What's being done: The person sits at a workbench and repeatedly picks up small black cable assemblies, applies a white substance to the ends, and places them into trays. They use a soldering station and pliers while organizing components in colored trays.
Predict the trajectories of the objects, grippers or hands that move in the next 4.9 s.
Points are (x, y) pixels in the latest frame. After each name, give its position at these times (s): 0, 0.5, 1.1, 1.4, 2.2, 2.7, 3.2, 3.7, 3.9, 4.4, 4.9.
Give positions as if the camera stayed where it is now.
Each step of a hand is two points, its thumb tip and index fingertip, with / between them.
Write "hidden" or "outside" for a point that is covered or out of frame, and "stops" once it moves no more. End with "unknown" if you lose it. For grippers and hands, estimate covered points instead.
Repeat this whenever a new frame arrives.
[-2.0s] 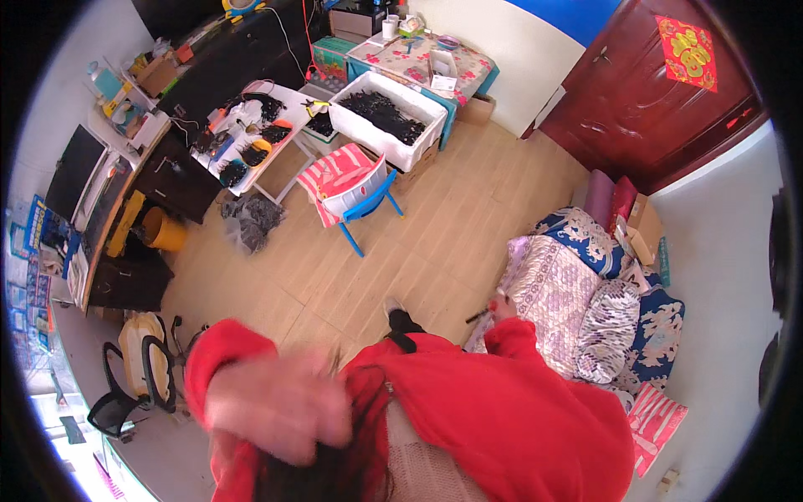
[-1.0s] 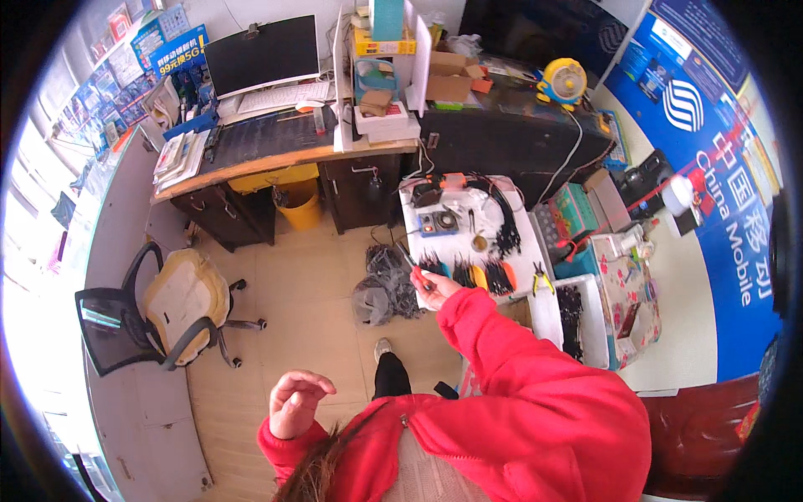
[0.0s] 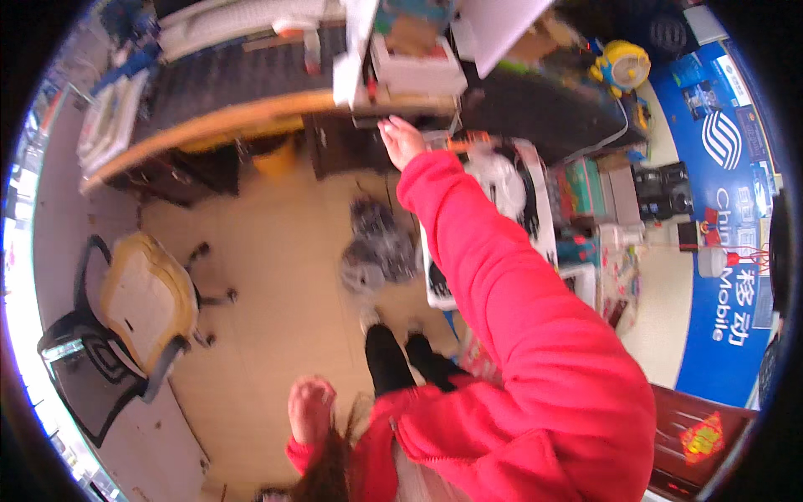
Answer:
small blue chair with pink striped cushion: (477, 354) (477, 354) (493, 354) (485, 354) (465, 372) (479, 369) (465, 342) hidden hidden hidden hidden
left hand: (304, 391)/(312, 381) (409, 354)/(415, 355) (373, 366)/(375, 361) (372, 358)/(374, 357) (352, 329)/(354, 327) (391, 333)/(392, 332) (468, 338)/(467, 336) (457, 341)/(455, 338) (450, 347)/(447, 343) (457, 343)/(453, 339) (468, 324)/(464, 321)
right hand: (388, 129)/(391, 118) (513, 407)/(511, 409) (498, 401)/(497, 402) (491, 397)/(491, 401) (473, 417)/(476, 425) (502, 389)/(514, 383) (524, 320)/(520, 309) (502, 328)/(497, 323) (493, 328)/(489, 324) (518, 326)/(517, 326) (515, 311)/(514, 311)

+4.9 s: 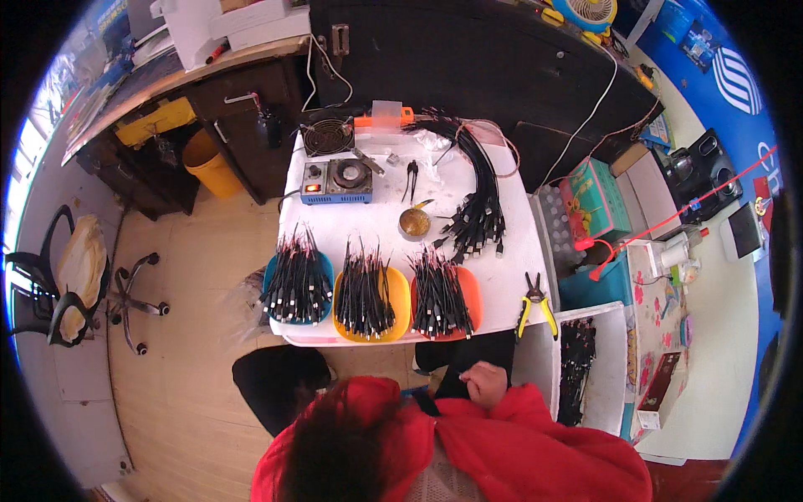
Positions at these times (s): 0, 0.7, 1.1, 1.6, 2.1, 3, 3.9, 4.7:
left hand: (401, 395)/(399, 391) (424, 380)/(424, 376) (398, 376)/(401, 366) (334, 319)/(336, 313) unknown
right hand: (471, 380)/(467, 379) (483, 268)/(473, 259) (386, 102)/(385, 92) (379, 99)/(382, 94) (379, 104)/(381, 97) (381, 103)/(382, 101) (385, 92)/(385, 90) (497, 325)/(486, 324)

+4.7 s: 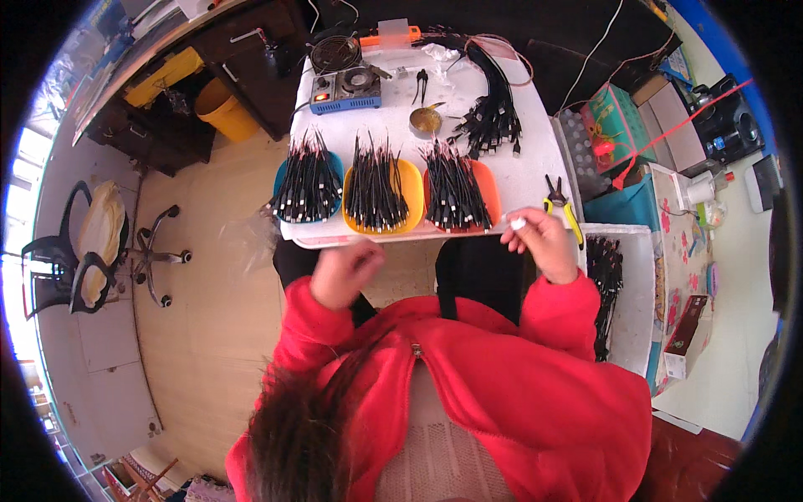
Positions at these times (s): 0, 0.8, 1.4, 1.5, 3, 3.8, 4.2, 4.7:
small bunch of black cables: hidden hidden (338, 223) (339, 224) (422, 269) (438, 263) (439, 274) (430, 271)
left hand: (374, 260)/(376, 257) (305, 161)/(298, 164) (332, 216)/(342, 216) (333, 216)/(342, 217) (413, 263)/(423, 268) (434, 270)/(441, 271) (424, 281)/(440, 297) (418, 275)/(432, 279)
right hand: (516, 218)/(505, 218) (457, 262)/(449, 263) (389, 188)/(398, 190) (390, 188)/(399, 191) (442, 266)/(429, 247) (450, 273)/(455, 261) (459, 263)/(449, 253) (454, 275)/(456, 261)

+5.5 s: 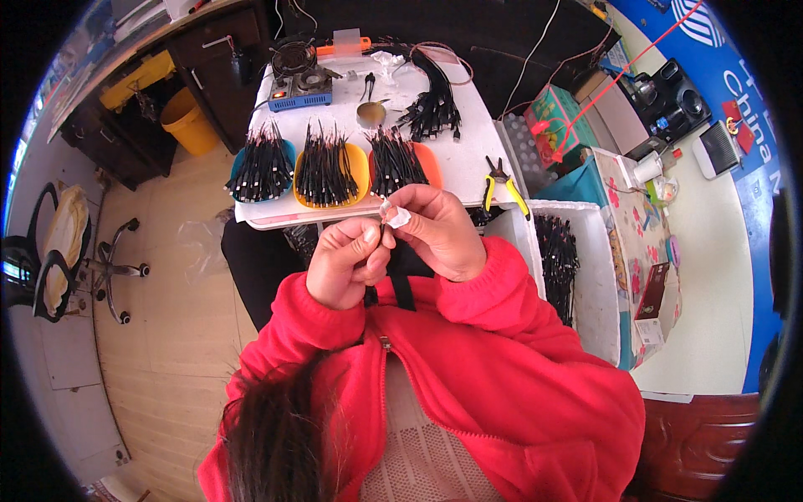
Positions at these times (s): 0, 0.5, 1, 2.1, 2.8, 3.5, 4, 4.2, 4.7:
small bunch of black cables: (381, 220) (383, 218) (379, 211) (368, 205) (386, 196) (395, 195) (398, 198) (401, 198) (404, 201)
left hand: (370, 226)/(385, 243) (380, 231)/(390, 222) (372, 219)/(382, 218) (364, 209)/(375, 207) (379, 188)/(389, 181) (385, 198)/(397, 195) (389, 200)/(402, 199) (390, 201)/(403, 199) (393, 205)/(405, 200)
right hand: (398, 210)/(388, 206) (394, 206)/(384, 209) (388, 207)/(386, 204) (422, 171)/(427, 172) (394, 213)/(389, 213) (416, 186)/(410, 182) (415, 190)/(409, 183) (414, 197)/(411, 187) (417, 197)/(414, 190)

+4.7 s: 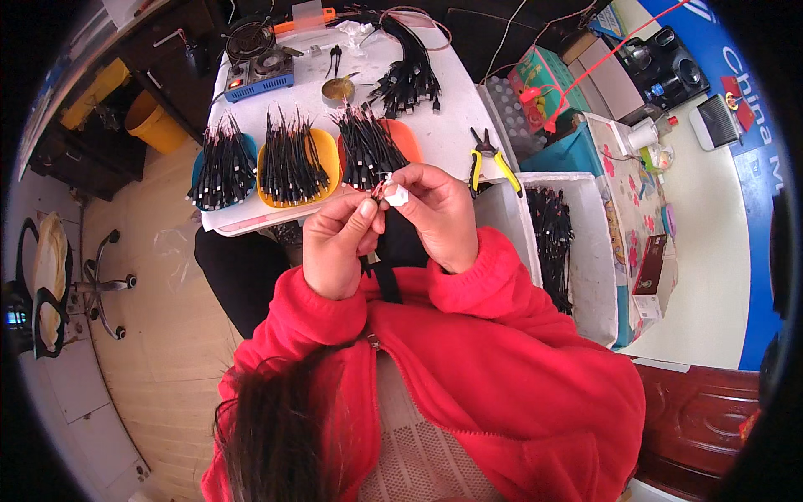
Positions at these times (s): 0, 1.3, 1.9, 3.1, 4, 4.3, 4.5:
yellow-handled wire stripper pliers: (486, 154) (486, 154) (486, 154) (594, 190) (636, 238) (648, 248) (659, 248)
dark red cardboard box with lid: (651, 269) (651, 269) (651, 269) (651, 269) (649, 246) (650, 237) (652, 239)
small bunch of black cables: (378, 198) (387, 210) (404, 228) (355, 194) (396, 208) (368, 207) (383, 206)
left hand: (366, 203)/(380, 196) (401, 218)/(403, 209) (419, 239)/(419, 238) (354, 191)/(361, 204) (393, 208)/(402, 223) (368, 197)/(377, 208) (381, 202)/(387, 213)
right hand: (393, 193)/(388, 184) (471, 217)/(460, 229) (443, 230)/(436, 240) (580, 202)/(592, 200) (632, 247)/(635, 249) (643, 255)/(647, 257) (651, 252)/(657, 258)

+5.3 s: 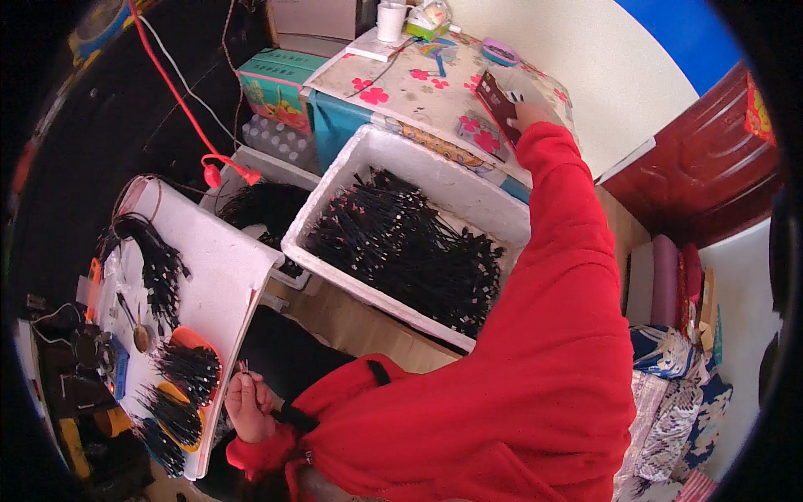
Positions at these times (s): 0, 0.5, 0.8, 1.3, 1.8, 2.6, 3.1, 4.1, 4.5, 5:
dark red cardboard box with lid: (501, 105) (428, 91) (446, 105) stops
small bunch of black cables: (243, 374) (226, 391) (209, 400) (199, 416) (106, 442) (196, 488) (197, 480) (201, 479) (206, 477) (212, 481)
left hand: (244, 377)/(255, 379) (225, 395)/(236, 394) (209, 404)/(218, 404) (197, 417)/(208, 417) (111, 445)/(118, 443) (189, 491)/(200, 492) (199, 484)/(206, 479) (202, 482)/(211, 479) (206, 480)/(214, 473) (214, 485)/(226, 483)
right hand: (513, 116)/(520, 113) (440, 92)/(445, 87) (214, 239)/(217, 236) (167, 285)/(182, 291) (292, 422)/(290, 408) (192, 480)/(189, 473) (195, 472)/(191, 464) (202, 475)/(199, 471) (206, 475)/(199, 469) (213, 477)/(206, 475)

